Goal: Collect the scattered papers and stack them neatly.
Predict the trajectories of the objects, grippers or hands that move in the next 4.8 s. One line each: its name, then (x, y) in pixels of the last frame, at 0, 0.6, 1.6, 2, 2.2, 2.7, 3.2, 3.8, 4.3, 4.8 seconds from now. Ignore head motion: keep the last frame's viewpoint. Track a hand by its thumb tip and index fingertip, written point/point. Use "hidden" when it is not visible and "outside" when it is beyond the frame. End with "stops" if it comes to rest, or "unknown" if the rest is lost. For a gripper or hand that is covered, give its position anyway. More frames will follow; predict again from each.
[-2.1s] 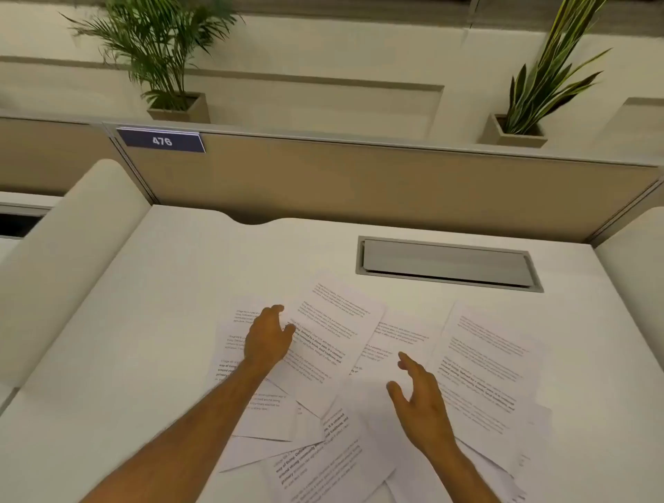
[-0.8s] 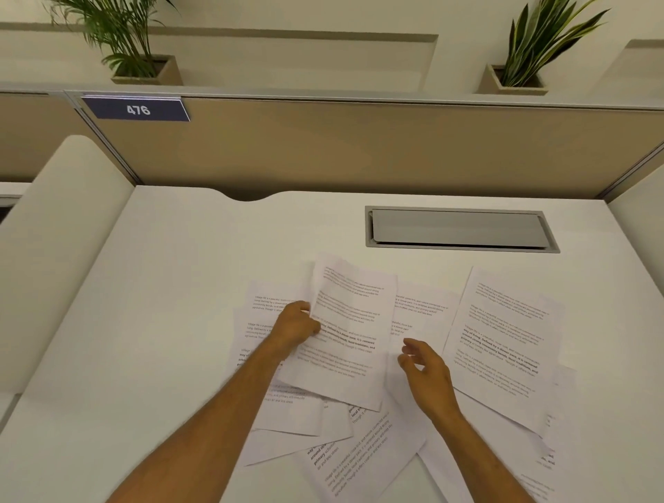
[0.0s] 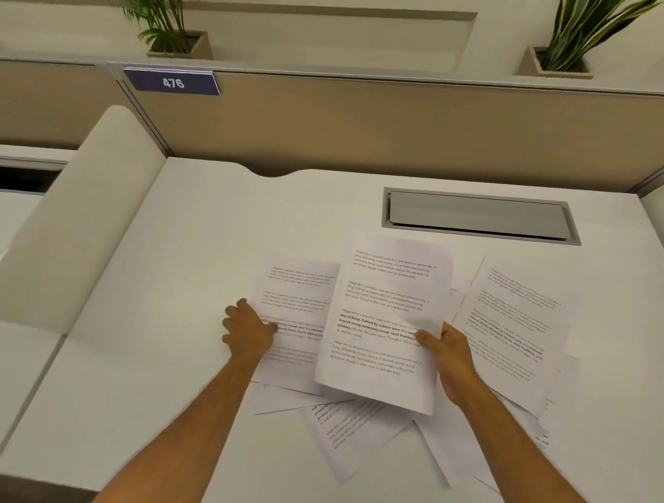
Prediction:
printed paper sheet: (386, 319) (411, 332) (441, 308) hidden hidden hidden hidden hidden hidden hidden
printed paper sheets: (294, 324) (309, 340) (366, 314) (341, 320) (310, 307) (262, 293) (273, 291) hidden hidden hidden
printed paper sheet: (353, 430) (353, 430) (353, 430) (353, 430) (353, 430) (347, 381) (379, 297) (348, 320) (416, 320) (433, 325)
left hand: (277, 327)/(247, 309) (284, 353)/(258, 343) (322, 309)/(318, 289) (305, 315)/(306, 295) (273, 302)/(277, 282) (232, 295)/(233, 275) (254, 292)/(255, 272) (309, 296)/(323, 294) (366, 310)/(366, 289) (376, 321)/(377, 302)
right hand: (417, 336)/(418, 320) (445, 348)/(443, 329) (423, 322)/(417, 309) (385, 308)/(372, 305) (374, 333)/(381, 324) (375, 348)/(375, 340) (420, 306)/(422, 297) (393, 312)/(401, 294) (523, 360)/(553, 363) (526, 363)/(569, 357)

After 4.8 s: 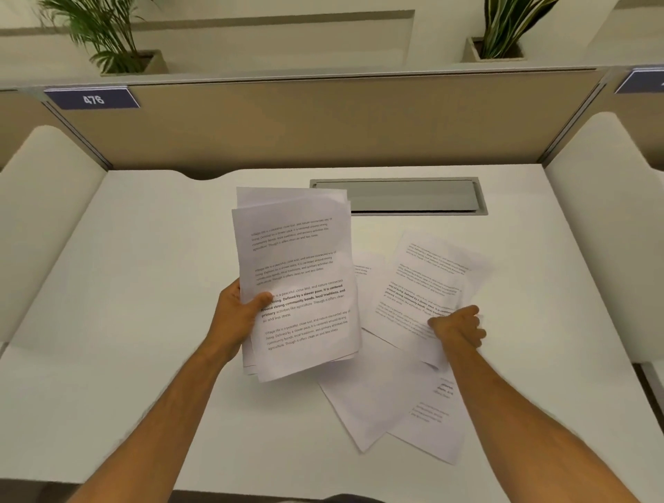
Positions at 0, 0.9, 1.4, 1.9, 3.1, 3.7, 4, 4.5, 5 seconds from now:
printed paper sheet: (299, 288) (245, 305) (254, 295) (241, 287) (204, 297) (221, 327) (224, 316) (204, 301) (169, 277)
printed paper sheet: (423, 296) (360, 286) hidden hidden hidden hidden hidden hidden hidden
blank paper sheet: (373, 392) (373, 392) (373, 392) (368, 364) hidden hidden hidden hidden hidden
printed paper sheet: (436, 410) (436, 410) (436, 410) (436, 410) (436, 410) (403, 372) (401, 371) (410, 328) (305, 306)
left hand: (270, 295)/(267, 277) (259, 302)/(271, 282) (260, 298)/(263, 283) (251, 298)/(255, 281) (234, 284)/(239, 270) (214, 315)/(218, 300) (218, 303)/(224, 287) (203, 290)/(206, 270) (176, 275)/(175, 258)
right hand: (432, 324)/(470, 316) (333, 298)/(332, 275) (375, 314)/(389, 304) (386, 348)/(397, 324) (347, 296)/(361, 293) (422, 372)/(465, 377) (420, 380)/(466, 382) (462, 330)/(463, 317) (353, 305)/(366, 302)

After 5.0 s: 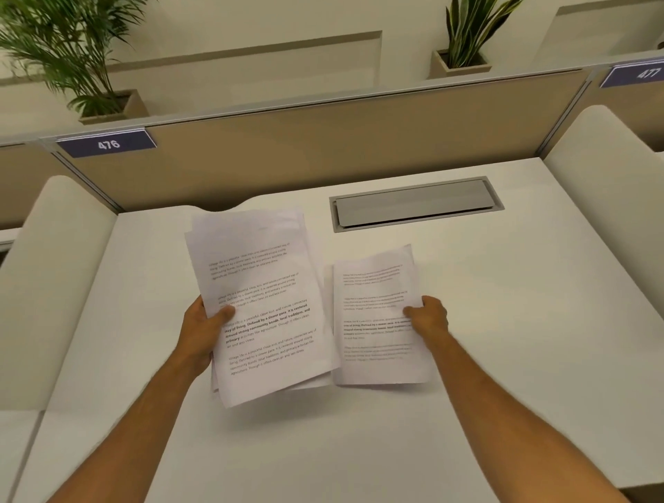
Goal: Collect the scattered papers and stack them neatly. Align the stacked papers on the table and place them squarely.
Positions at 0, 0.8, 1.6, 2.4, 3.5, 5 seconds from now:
printed paper sheet: (265, 309) (313, 292) (355, 278) (365, 292) (362, 293) (320, 273)
printed paper sheet: (380, 319) (386, 282) hidden hidden hidden hidden
left hand: (234, 308)/(232, 292) (278, 286)/(277, 268) (322, 299)/(311, 277) (318, 285)/(323, 270) (305, 309)/(309, 300) (273, 287)/(283, 278)
right hand: (407, 312)/(416, 308) (375, 283)/(375, 265) (400, 292)/(399, 275) (401, 292)/(406, 267) (419, 301)/(411, 289) (355, 277)/(346, 268)

